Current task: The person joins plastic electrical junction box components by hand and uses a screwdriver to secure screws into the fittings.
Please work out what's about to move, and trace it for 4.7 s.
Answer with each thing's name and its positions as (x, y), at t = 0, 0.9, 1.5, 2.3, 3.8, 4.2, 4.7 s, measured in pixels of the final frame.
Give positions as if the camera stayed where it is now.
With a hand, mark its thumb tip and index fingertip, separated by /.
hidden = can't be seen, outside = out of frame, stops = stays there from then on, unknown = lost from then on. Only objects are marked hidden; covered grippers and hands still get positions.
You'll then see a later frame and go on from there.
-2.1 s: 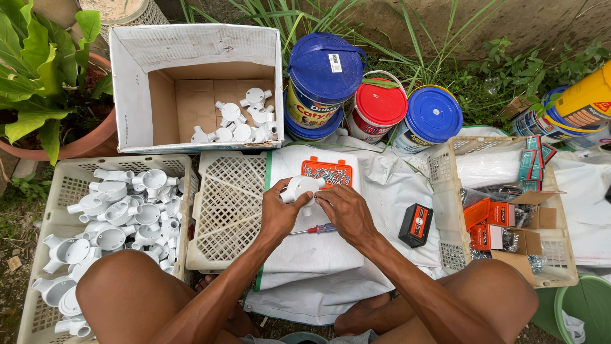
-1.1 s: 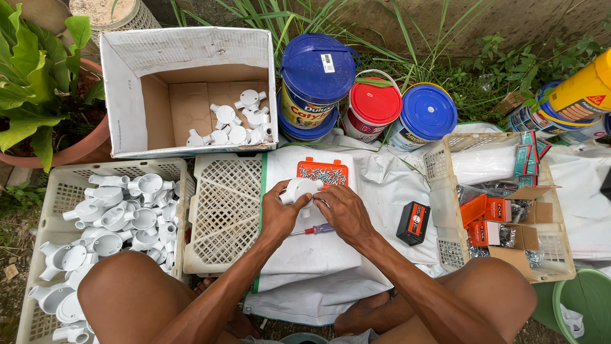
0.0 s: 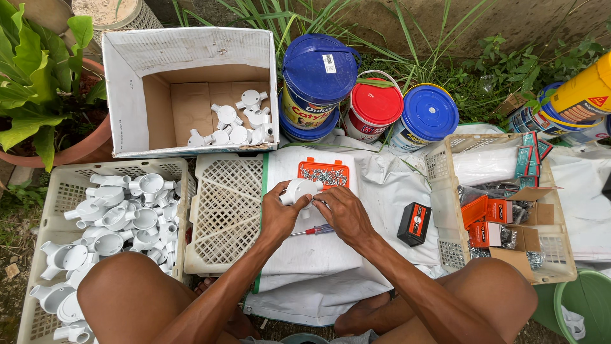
white plastic junction box: (300, 190) (300, 192) (289, 185) stops
screwdriver with red and blue handle: (315, 230) (315, 230) (319, 225) (343, 207) (331, 207) stops
left hand: (312, 198)/(299, 183) (313, 200)/(301, 185) (298, 190)/(286, 177) stops
right hand: (316, 202)/(315, 199) (314, 203)/(318, 202) (328, 231)/(327, 223) (348, 212)/(345, 207) (337, 213)/(338, 205) (334, 219)/(334, 203) (333, 212)/(329, 211)

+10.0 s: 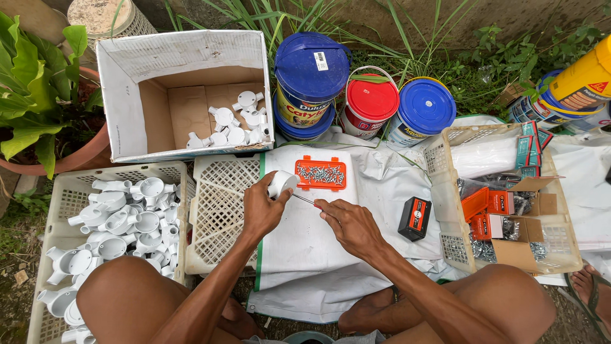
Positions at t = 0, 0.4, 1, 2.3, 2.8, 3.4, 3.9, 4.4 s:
right hand: (323, 212)/(316, 203) (323, 213)/(324, 201) (325, 214)/(313, 203) (325, 206)/(319, 200) (322, 209)/(315, 198) (328, 213)/(329, 188) (325, 210)/(318, 201) (327, 210)/(322, 202)

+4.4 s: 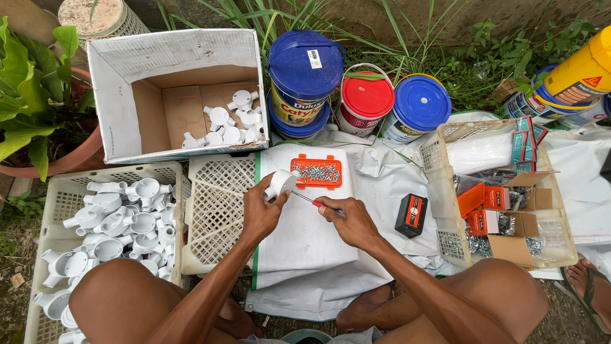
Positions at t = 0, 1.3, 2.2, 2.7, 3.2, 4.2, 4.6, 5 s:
white plastic junction box: (281, 183) (288, 196) (306, 202) (307, 206) (304, 205) stops
small silver screw: hidden hidden (322, 182) (312, 202) (310, 204) (307, 203) stops
left hand: (288, 193)/(280, 174) (291, 196)/(282, 188) (309, 204)/(303, 190) (312, 214)/(308, 198) stops
right hand: (323, 208)/(318, 200) (335, 178)/(332, 175) (325, 181)/(320, 176) (315, 202)/(311, 200) stops

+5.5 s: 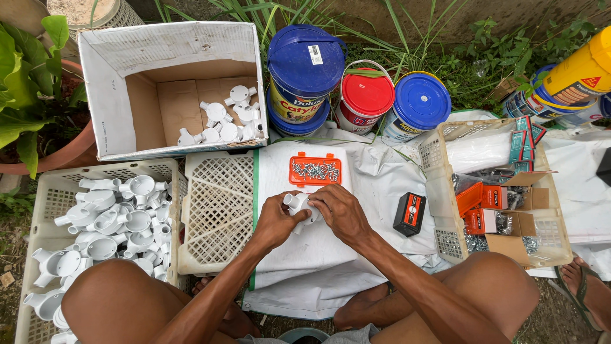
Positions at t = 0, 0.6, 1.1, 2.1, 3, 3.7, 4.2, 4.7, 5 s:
white plastic junction box: (300, 205) (299, 206) (298, 203) (302, 200) (292, 196) (274, 187) (279, 188) stops
left hand: (310, 213)/(306, 198) (310, 211)/(305, 198) (308, 212)/(301, 195) (305, 211)/(295, 185) (296, 201)/(288, 187) (287, 189)/(277, 179) (292, 190)/(281, 178) (291, 195)/(280, 182) (291, 197)/(280, 184)
right hand: (312, 199)/(310, 198) (310, 200)/(308, 199) (312, 199)/(310, 198) (312, 194)/(310, 198) (322, 207)/(321, 194) (335, 205)/(327, 192) (334, 208)/(325, 194) (338, 206)/(319, 196) (331, 206)/(319, 195)

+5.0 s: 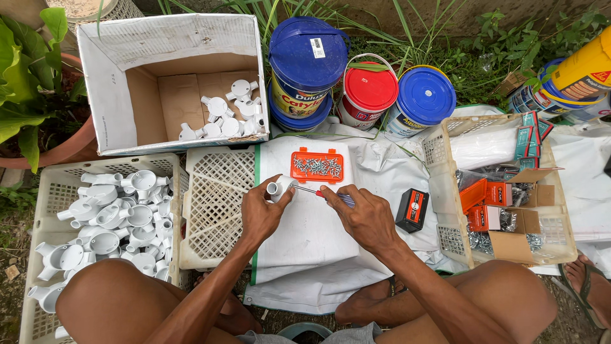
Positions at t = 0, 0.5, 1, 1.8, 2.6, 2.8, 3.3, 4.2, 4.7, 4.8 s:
left hand: (293, 191)/(282, 179) (294, 194)/(283, 177) (287, 192)/(274, 179) (283, 189)/(269, 175) (287, 190)/(274, 171) (285, 189)/(271, 173) (294, 193)/(282, 175) (285, 193)/(273, 175) stops
right hand: (333, 201)/(321, 191) (335, 196)/(333, 207) (321, 197)/(327, 186) (324, 196)/(325, 186) (320, 211)/(328, 195) (324, 195)/(326, 187) (330, 195)/(327, 210) (321, 196)/(322, 208) (321, 197)/(323, 185) (321, 198)/(325, 187)

